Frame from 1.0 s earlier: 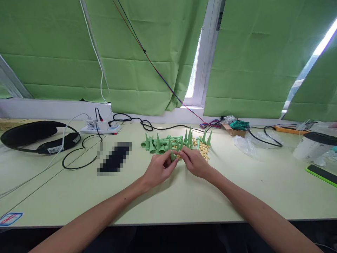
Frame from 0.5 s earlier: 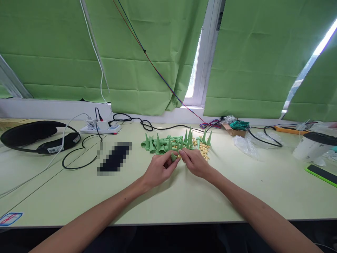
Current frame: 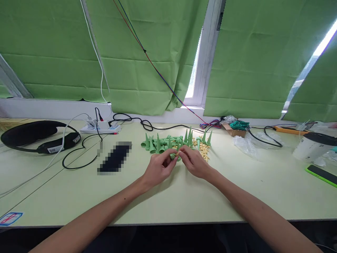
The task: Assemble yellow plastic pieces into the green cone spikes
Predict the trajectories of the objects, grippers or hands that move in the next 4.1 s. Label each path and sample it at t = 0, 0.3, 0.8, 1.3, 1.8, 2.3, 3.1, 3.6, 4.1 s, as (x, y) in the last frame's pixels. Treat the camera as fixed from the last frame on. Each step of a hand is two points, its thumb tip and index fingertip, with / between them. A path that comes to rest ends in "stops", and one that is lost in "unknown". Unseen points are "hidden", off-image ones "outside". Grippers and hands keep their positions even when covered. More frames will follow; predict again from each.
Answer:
left hand: (177, 159)/(178, 155) (177, 160)/(178, 157) (178, 161)/(179, 157) (177, 159)/(178, 156) (178, 159)/(178, 157) (177, 160)/(180, 158) (176, 161)/(181, 158) (177, 161)/(180, 159) (178, 162)/(179, 162)
right hand: (180, 153)/(180, 157) (180, 153)/(184, 159) (180, 153)/(188, 161) (181, 153)/(185, 160) (180, 153)/(186, 160) (180, 152)/(188, 161) stops

